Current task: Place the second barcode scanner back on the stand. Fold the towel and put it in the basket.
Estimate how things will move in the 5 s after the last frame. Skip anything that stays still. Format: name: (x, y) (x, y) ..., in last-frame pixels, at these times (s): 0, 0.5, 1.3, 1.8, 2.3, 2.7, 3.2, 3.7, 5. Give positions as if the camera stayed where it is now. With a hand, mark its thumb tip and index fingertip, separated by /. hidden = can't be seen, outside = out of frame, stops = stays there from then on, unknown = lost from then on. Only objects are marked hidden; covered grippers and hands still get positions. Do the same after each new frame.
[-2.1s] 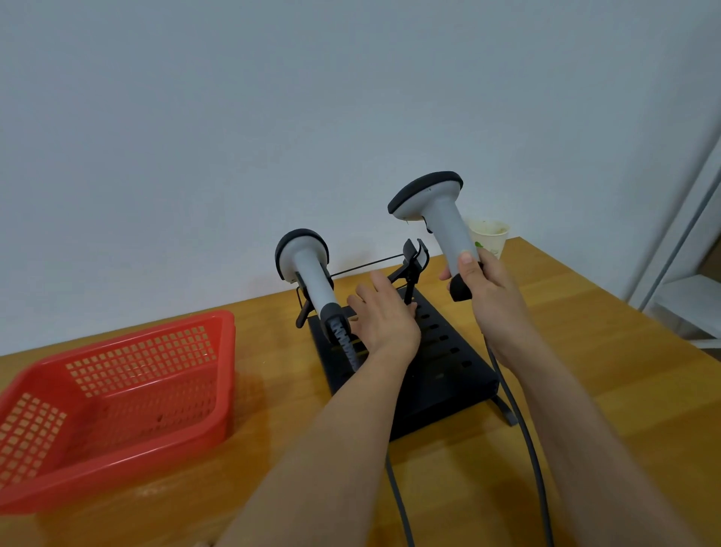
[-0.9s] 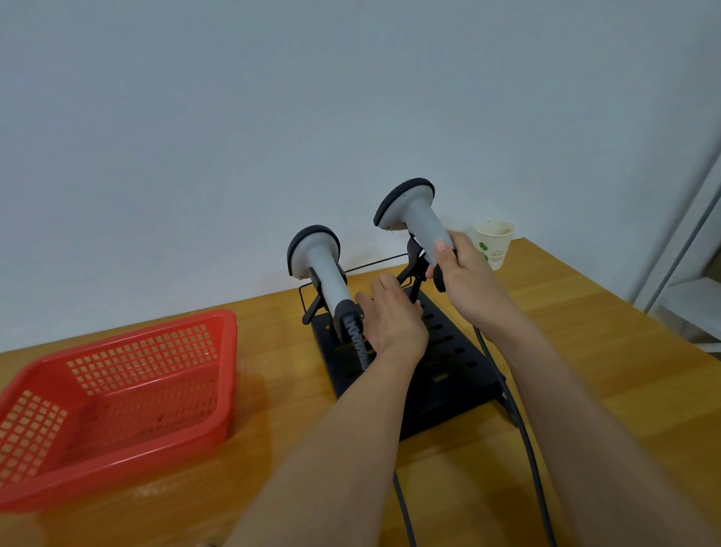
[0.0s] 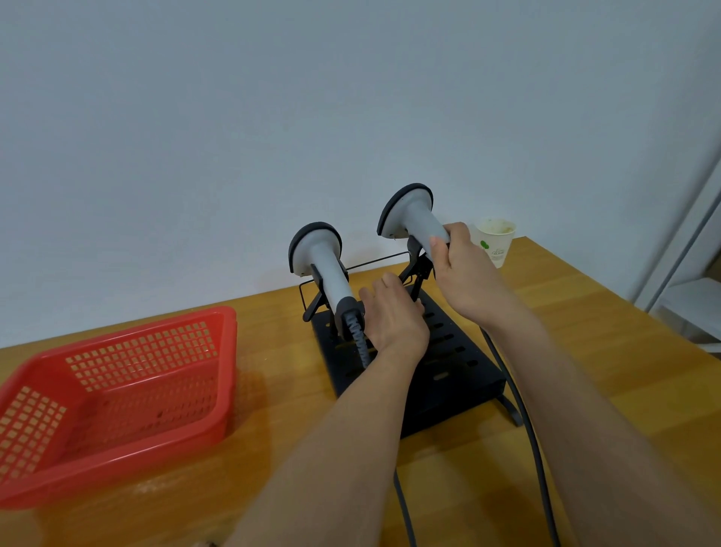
gray and black barcode scanner: (419, 222) (416, 230) (417, 236) (422, 237) stops
left hand: (415, 296)/(395, 284) (415, 295)/(395, 285) (419, 301)/(389, 285) (417, 311)/(389, 286) (371, 300)/(383, 285) (275, 336)/(283, 339) outside/(153, 515) (85, 542)/(84, 541) outside
right hand: (433, 235)/(434, 239) (428, 248)/(431, 241) (424, 248)/(429, 228) (428, 258)/(432, 262) (416, 255)/(423, 245) (329, 318)/(321, 313) outside (134, 542)/(125, 525) outside

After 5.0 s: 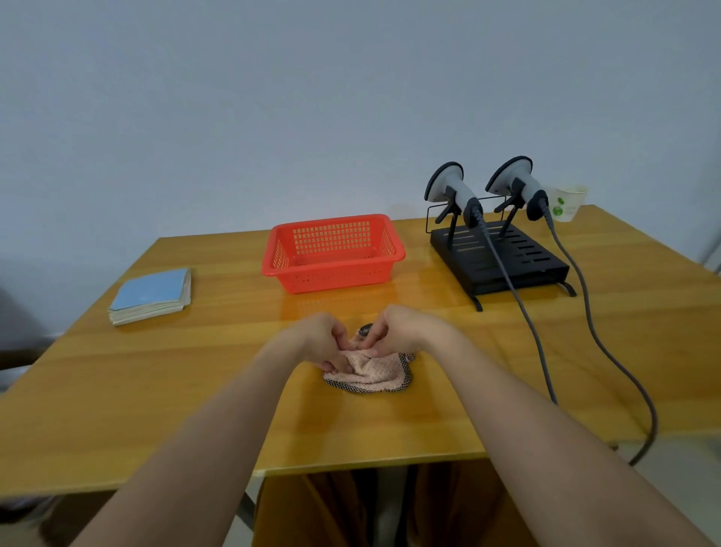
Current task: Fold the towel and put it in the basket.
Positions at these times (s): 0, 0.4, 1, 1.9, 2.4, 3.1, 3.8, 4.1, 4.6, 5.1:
pink towel with checkered trim: (370, 368) (383, 421) (384, 494) (369, 460) (374, 420) (373, 403) (369, 367) (392, 370) (404, 357) (404, 359)
left hand: (346, 374)/(344, 356) (360, 427)/(352, 402) (354, 466)/(370, 449) (355, 447)/(356, 447) (338, 408)/(323, 429) (312, 393)/(321, 376) (311, 340)/(307, 338) (353, 330)/(349, 325) (388, 305)/(387, 302) (382, 336)/(370, 328)
right hand: (371, 352)/(361, 349) (384, 409)/(374, 398) (412, 486)/(410, 469) (407, 450)/(409, 441) (421, 404)/(427, 398) (422, 369)/(420, 348) (398, 319)/(396, 321) (390, 307)/(394, 335) (409, 330)/(416, 317) (417, 333)/(424, 317)

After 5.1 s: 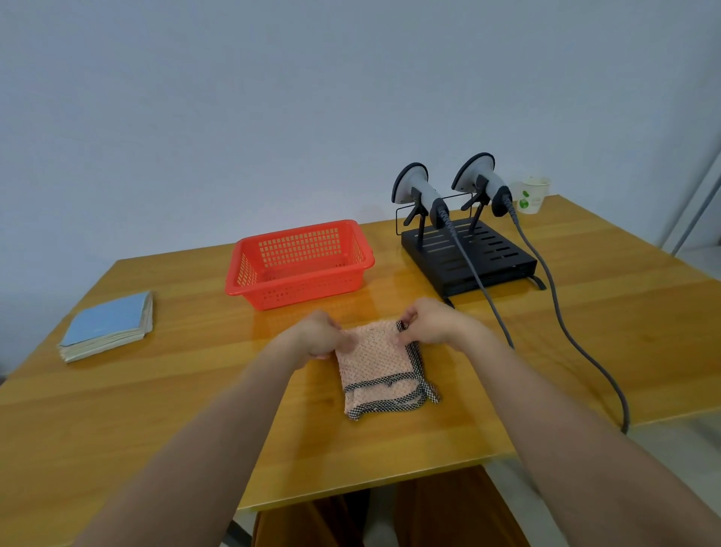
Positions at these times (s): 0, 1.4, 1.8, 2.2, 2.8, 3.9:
pink towel with checkered trim: (380, 368) (355, 376) (359, 393) (357, 391) (344, 334) (307, 247)
left hand: (356, 347)/(343, 340) (325, 373)/(327, 349) (323, 420)/(332, 409) (334, 395)/(321, 377) (319, 338)/(316, 332) (285, 240)/(278, 242)
right hand: (390, 341)/(397, 323) (382, 359)/(372, 341) (405, 353)/(381, 374) (374, 390)/(380, 354) (373, 334)/(370, 311) (337, 236)/(331, 236)

